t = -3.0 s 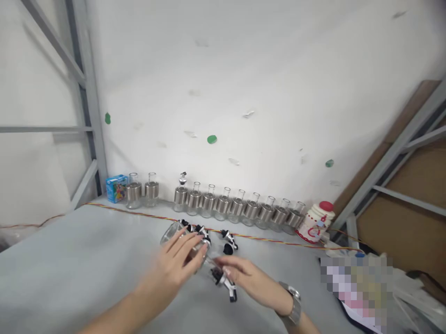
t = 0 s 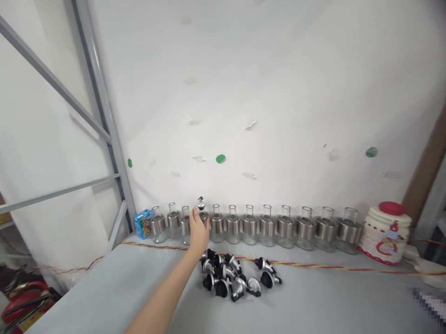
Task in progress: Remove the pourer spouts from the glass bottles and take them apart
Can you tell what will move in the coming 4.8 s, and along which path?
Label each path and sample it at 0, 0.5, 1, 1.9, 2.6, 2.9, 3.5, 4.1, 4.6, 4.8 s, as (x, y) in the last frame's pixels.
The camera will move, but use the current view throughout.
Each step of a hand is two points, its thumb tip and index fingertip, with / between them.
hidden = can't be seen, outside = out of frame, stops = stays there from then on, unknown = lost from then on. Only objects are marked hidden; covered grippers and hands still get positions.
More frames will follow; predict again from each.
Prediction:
glass bottle with steel sleeve: (203, 224) (202, 225) (208, 224) (220, 240) (200, 226) stops
silver and black pourer spout: (201, 203) (201, 203) (234, 235) (254, 277) (296, 284) (293, 276) (264, 289) (260, 296) (258, 308) (259, 310)
left hand: (207, 218)/(197, 206) (206, 220)/(198, 208) (214, 231)/(223, 220) (225, 250)/(241, 254) (210, 227)/(201, 217) (208, 223)/(201, 212) (263, 301)/(256, 273) (252, 300)/(254, 297) (254, 295)/(252, 312) (255, 296)/(251, 314)

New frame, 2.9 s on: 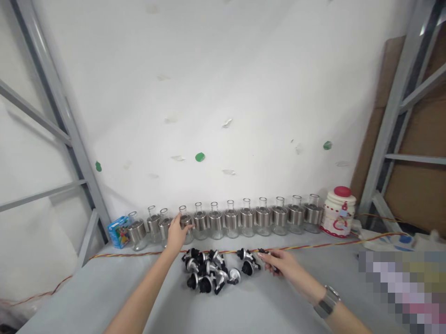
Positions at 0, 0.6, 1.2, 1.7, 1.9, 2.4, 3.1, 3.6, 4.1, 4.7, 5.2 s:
silver and black pourer spout: (268, 262) (243, 278) (240, 285) (237, 298) (238, 299) (236, 283) (267, 252) (278, 234) (255, 260) (277, 247) (268, 258)
black rubber stopper: hidden (234, 278) (233, 285) (232, 284) (231, 284) (230, 283) (215, 241) (266, 264) (270, 265) (275, 266) (276, 256)
left hand: (191, 223)/(183, 213) (243, 290)/(237, 265) (233, 291)/(236, 288) (234, 286)/(233, 303) (235, 287)/(232, 304) (233, 271)/(228, 288) (219, 241)/(219, 247) (269, 269)/(262, 259) (229, 279)/(226, 258) (219, 270)/(223, 260) (220, 272)/(225, 261)
right hand: (259, 252)/(264, 261) (240, 261)/(236, 262) (242, 272)/(240, 289) (244, 300)/(240, 315) (243, 309)/(239, 321) (246, 295)/(240, 296) (270, 255)/(267, 267) (276, 237)/(273, 240) (255, 259)/(257, 270) (272, 250)/(280, 257) (266, 263)/(272, 268)

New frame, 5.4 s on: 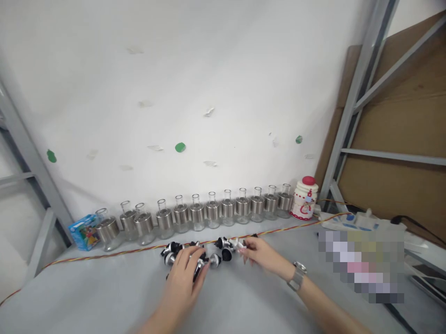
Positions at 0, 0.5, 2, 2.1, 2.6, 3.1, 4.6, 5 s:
silver and black pourer spout: (240, 245) (218, 280) (215, 279) (215, 279) (213, 279) hidden (224, 282) (230, 289)
thin black spout lever: hidden hidden (220, 276) (220, 277) (218, 277) (241, 248) hidden hidden
left hand: (204, 267)/(206, 251) (213, 277)/(218, 267) (209, 272)/(214, 257) (210, 275)/(214, 255) (208, 267)/(208, 250) (185, 245)/(186, 239) (215, 274)/(214, 281) (183, 250)/(184, 257)
right hand: (237, 252)/(242, 254) (219, 296)/(217, 283) (215, 280)/(217, 295) (215, 283)/(220, 296) (216, 283)/(219, 295) (239, 251)/(241, 256) (223, 286)/(221, 290) (232, 288)/(231, 296)

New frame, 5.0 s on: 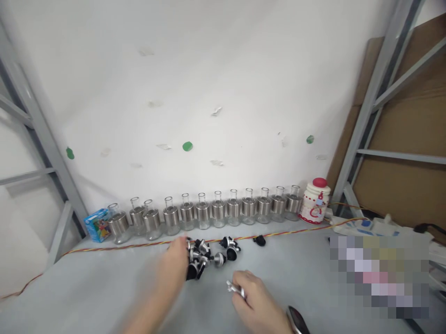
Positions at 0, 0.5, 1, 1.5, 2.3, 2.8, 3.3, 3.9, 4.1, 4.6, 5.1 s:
silver and black pourer spout: (219, 259) (219, 259) (219, 256) (219, 248) stops
silver and black pourer spout: (235, 289) (246, 241) (242, 239) stops
silver and black pourer spout: (231, 253) (231, 253) (231, 253) (231, 253) (223, 269) (221, 272) (213, 264) (228, 292) (224, 291) (224, 288) (226, 280)
left hand: (189, 247)/(190, 254) (219, 258)/(220, 275) (219, 264)/(221, 255) (214, 262)/(219, 245) (225, 278)/(224, 260) (223, 282)/(222, 267) (216, 259)/(219, 258) (230, 303)/(232, 288) (232, 303)/(232, 287) (226, 297)/(231, 287) (226, 290)/(231, 273)
right hand: (237, 288)/(236, 296) (244, 242)/(240, 233) (251, 241)/(245, 247) (242, 248)/(238, 242) (228, 267)/(231, 272) (232, 260)/(231, 278) (239, 250)/(233, 276) (228, 275)/(235, 289) (226, 279)/(234, 291) (231, 274)/(232, 277) (230, 268)/(239, 284)

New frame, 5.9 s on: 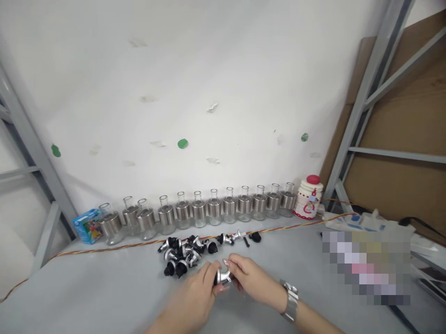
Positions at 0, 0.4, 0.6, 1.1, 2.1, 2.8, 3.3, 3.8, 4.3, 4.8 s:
silver and black pourer spout: (223, 276) (219, 268) (218, 268) (223, 274) (220, 277) (225, 277) (222, 267) (218, 264) (213, 258) (219, 260)
black rubber stopper: (215, 278) (209, 269) (207, 269) (217, 271) (216, 277) (219, 276) (228, 259) (236, 245) (248, 242) (248, 244)
tiny black spout cap: hidden (252, 236) (249, 235) (270, 240) stops
left hand: (217, 283)/(223, 270) (219, 271)/(218, 262) (217, 268)/(211, 248) (218, 279)/(218, 266) (217, 262)/(211, 283) (219, 268)/(219, 285) (202, 246)/(199, 257) (220, 270)/(219, 256) (215, 263)/(217, 252) (222, 267)/(221, 251)
right hand: (225, 261)/(233, 276) (251, 232)/(253, 237) (248, 233)/(247, 233) (226, 284)/(229, 296) (229, 278)/(227, 282) (227, 288)/(227, 304) (233, 270)/(224, 246) (239, 249)/(233, 243) (246, 242)/(242, 234) (222, 275)/(216, 265)

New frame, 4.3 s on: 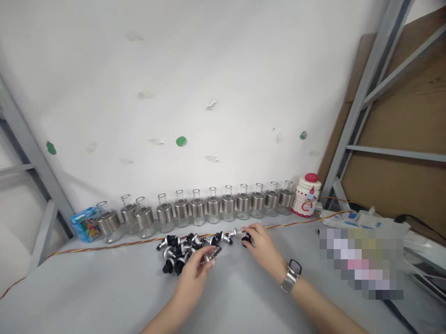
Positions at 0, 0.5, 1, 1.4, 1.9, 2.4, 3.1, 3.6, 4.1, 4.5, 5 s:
silver and black pourer spout: (211, 255) (217, 257) (220, 277) (225, 283) (223, 281) (223, 279) (222, 283) (222, 284) (223, 279) (225, 276) (226, 276)
left hand: (213, 261)/(216, 250) (220, 264)/(219, 248) (222, 278)/(224, 260) (215, 276)/(222, 278) (217, 270)/(223, 266) (216, 267)/(223, 269) (217, 279)/(221, 266) (217, 278)/(221, 264) (216, 270)/(222, 263) (218, 265)/(224, 272) (189, 239)/(197, 250)
right hand: (244, 240)/(240, 231) (220, 272)/(215, 262) (222, 299)/(221, 287) (221, 291)/(222, 296) (221, 283)/(218, 280) (218, 281)/(216, 280) (221, 284)/(220, 277) (216, 284)/(219, 278) (221, 283)/(219, 279) (223, 283)/(222, 284) (223, 281)/(226, 286)

